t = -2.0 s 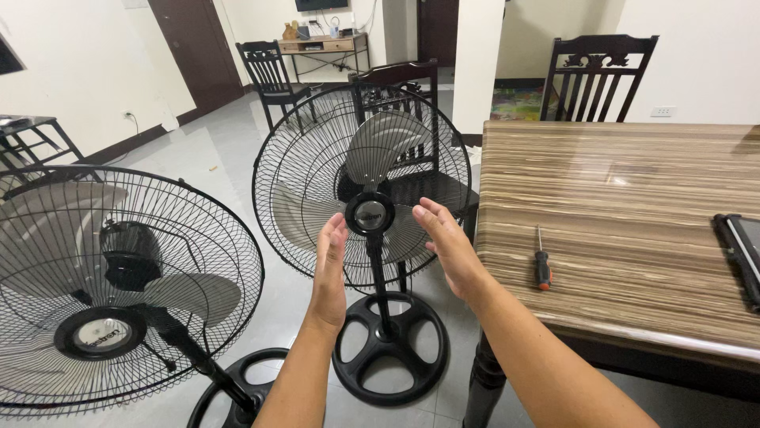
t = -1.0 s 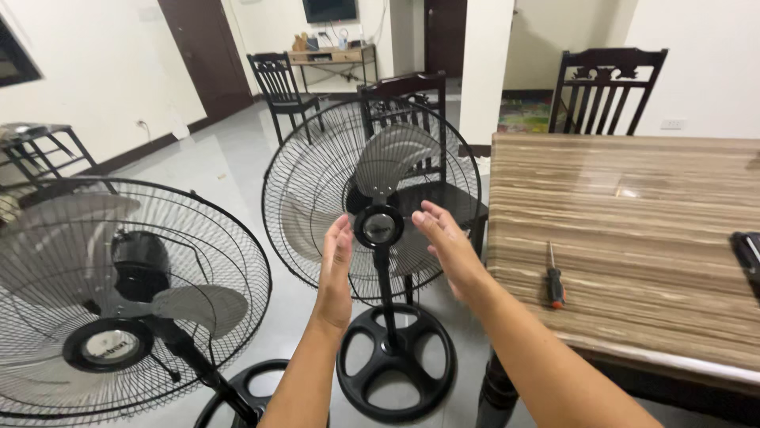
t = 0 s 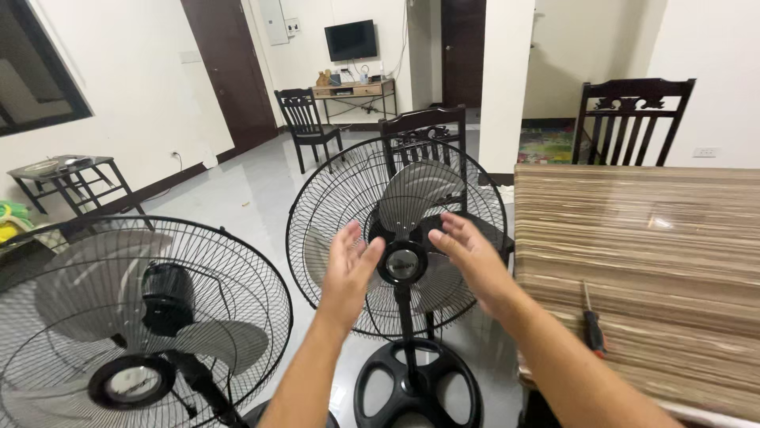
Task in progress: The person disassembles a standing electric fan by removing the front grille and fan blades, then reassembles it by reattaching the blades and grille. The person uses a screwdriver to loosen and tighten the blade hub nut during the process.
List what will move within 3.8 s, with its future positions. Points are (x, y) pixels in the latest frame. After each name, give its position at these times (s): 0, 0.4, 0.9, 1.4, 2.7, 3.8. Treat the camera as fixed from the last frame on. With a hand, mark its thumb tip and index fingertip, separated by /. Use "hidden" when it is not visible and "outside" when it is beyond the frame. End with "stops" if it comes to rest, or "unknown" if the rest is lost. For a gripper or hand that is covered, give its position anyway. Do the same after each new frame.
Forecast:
left hand: (375, 242)/(356, 220) (397, 137)/(390, 127) (398, 122)/(389, 128) (391, 127)/(389, 124) (381, 112)/(373, 96) (297, 195)/(302, 205)
right hand: (436, 234)/(443, 215) (438, 174)/(446, 159) (415, 173)/(431, 139) (410, 178)/(425, 131) (416, 182)/(432, 135) (343, 217)/(332, 165)

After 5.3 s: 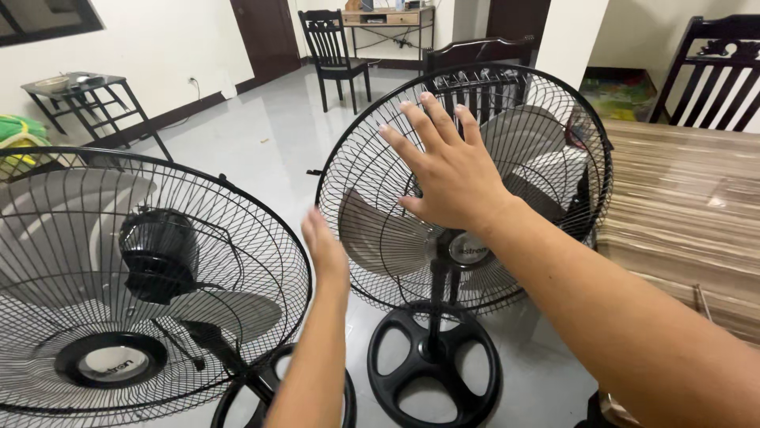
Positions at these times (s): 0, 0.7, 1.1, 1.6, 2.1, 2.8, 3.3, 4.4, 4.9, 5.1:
black wire front fan grille: (469, 246) (469, 246) (469, 246) (469, 246) (460, 247) (460, 242) (458, 242) (443, 247) (449, 243) (449, 247)
left hand: (312, 219)/(315, 212) (333, 281)/(342, 275) (337, 286)/(342, 277) (320, 277)/(326, 275) (375, 271)/(318, 276) (380, 271)/(324, 262) (375, 270)/(320, 266) (365, 269)/(329, 259) stops
right hand: (406, 201)/(386, 128) (400, 200)/(378, 127) (397, 197)/(376, 129) (452, 192)/(475, 119) (602, 146)/(582, 147) (599, 134)/(595, 140) (593, 131)/(595, 133) (559, 269)/(543, 264) (562, 265)/(546, 271) (566, 266)/(548, 272)

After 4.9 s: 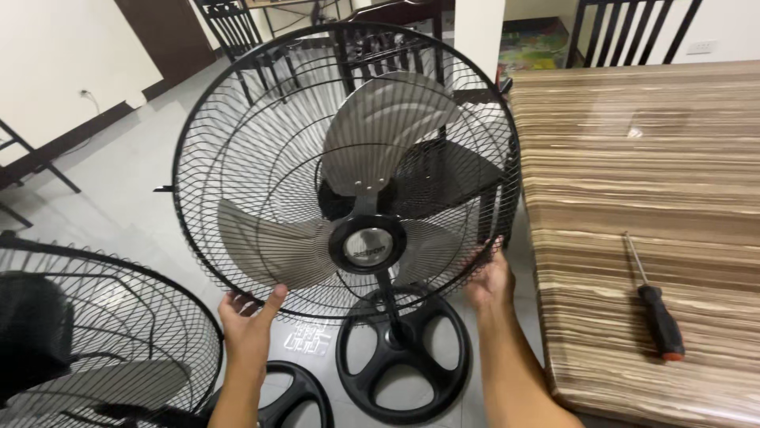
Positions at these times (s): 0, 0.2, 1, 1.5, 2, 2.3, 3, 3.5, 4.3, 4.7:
black wire front fan grille: (367, 244) (372, 246) (365, 257) (371, 261) (408, 247) (590, 159) (681, 185) (654, 181) (632, 184) (633, 187)
left hand: (282, 289)/(241, 289) (284, 291)/(245, 289) (273, 289)/(219, 290) (227, 265)/(190, 274) (118, 289)/(175, 268) (96, 289)/(224, 237) (541, 167)/(552, 165) (590, 219)/(548, 178) (537, 237)/(506, 209) (541, 228)/(504, 206)
right hand: (498, 236)/(484, 245) (504, 235)/(488, 244) (491, 163)/(544, 150) (481, 179)/(572, 140) (686, 67)/(659, 68) unknown

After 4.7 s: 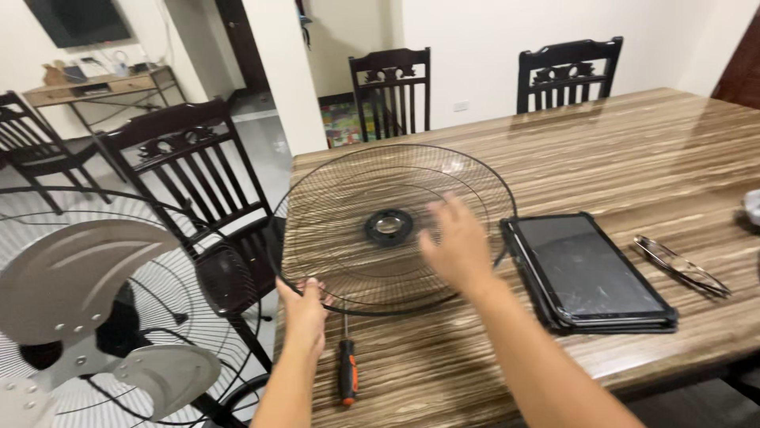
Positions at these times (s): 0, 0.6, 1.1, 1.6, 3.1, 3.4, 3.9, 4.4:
black wire front fan grille: (388, 227) (413, 218) stops
gray three-blade fan propeller: (81, 360) (81, 360) (62, 364) (73, 347) (40, 356) (70, 353) (63, 354) (22, 369)
black and orange screwdriver: (347, 359) (364, 325) (256, 342) (74, 309) (69, 313) (61, 318) (69, 320) (35, 306)
left hand: (315, 281)/(288, 268) (186, 347)/(191, 336) (89, 359)/(72, 336) (81, 356)/(96, 335) (60, 352)/(69, 335) (96, 384)/(72, 378) (88, 341)/(95, 330) (66, 384)/(38, 364)
right hand: (423, 232)/(432, 202) (356, 352)/(368, 310) (256, 371)/(263, 326) (102, 322)/(95, 290) (93, 320)/(86, 296) (87, 328)/(77, 304) (91, 329)/(88, 307) (56, 315)/(53, 295)

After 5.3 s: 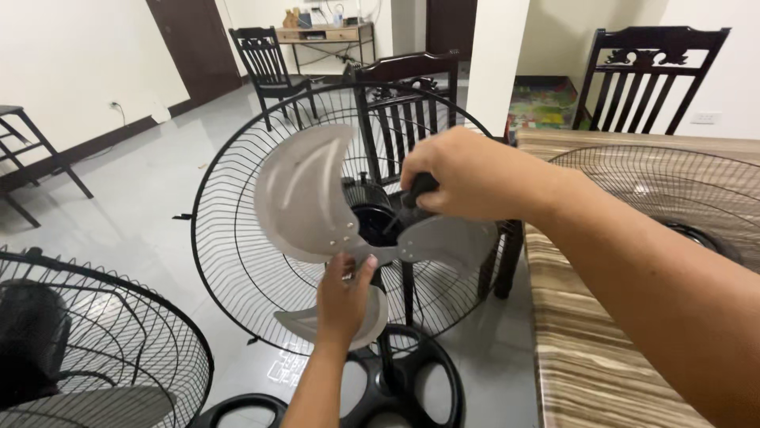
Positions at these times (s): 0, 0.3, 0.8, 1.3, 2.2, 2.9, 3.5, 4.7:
gray three-blade fan propeller: (373, 256) (380, 258) (374, 266) (369, 270) (366, 285) (367, 286) (368, 283) (367, 261)
black and orange screwdriver: (412, 196) (408, 201) (393, 187) (381, 184) (365, 191) (366, 196) (365, 205) (361, 178)
left hand: (373, 262)/(356, 264) (380, 265)/(375, 251) (376, 271)/(372, 260) (372, 273)/(371, 262) (367, 286)/(365, 277) (367, 289)/(365, 278) (369, 287)/(366, 276) (369, 264)/(367, 253)
right hand: (422, 203)/(406, 186) (416, 205)/(400, 188) (398, 188)/(389, 183) (388, 187)/(379, 182) (377, 192)/(366, 193) (378, 196)/(366, 198) (365, 192)/(388, 182) (363, 180)/(365, 176)

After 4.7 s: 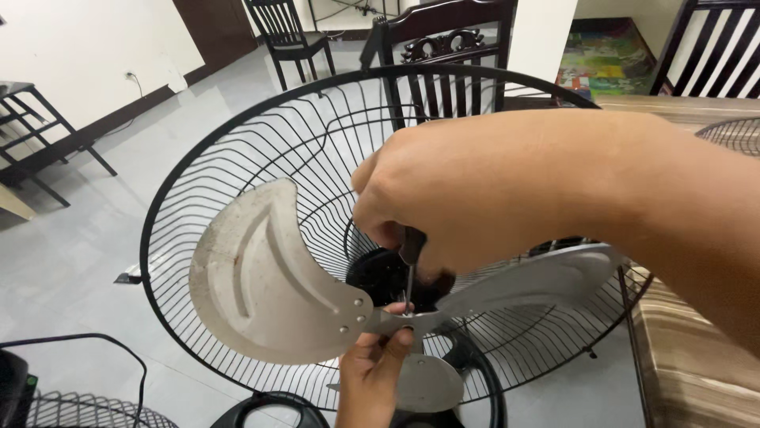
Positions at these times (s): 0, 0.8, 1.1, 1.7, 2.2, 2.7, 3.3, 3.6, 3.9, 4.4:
gray three-blade fan propeller: (406, 326) (407, 322) (406, 321) (415, 333) (410, 354) (415, 351) (411, 334) (411, 325) (406, 320) (409, 344)
black and orange screwdriver: (412, 254) (418, 274) (422, 291) (426, 317) (415, 317) (413, 296) (415, 284) (422, 270) (433, 272) (475, 358)
left hand: (410, 334)/(406, 311) (411, 330)/(408, 309) (410, 326)/(409, 308) (418, 342)/(412, 319) (414, 361)/(407, 340) (417, 358)/(413, 335) (415, 341)/(411, 316) (414, 335)/(412, 308) (410, 331)/(407, 309) (409, 357)/(406, 329)
right hand: (417, 263)/(418, 247) (440, 282)/(421, 250) (442, 282)/(453, 238) (453, 287)/(444, 263) (431, 297)/(423, 279) (421, 281)/(412, 261) (429, 274)/(452, 246) (433, 264)/(458, 229) (448, 276)/(473, 241) (504, 366)/(509, 310)

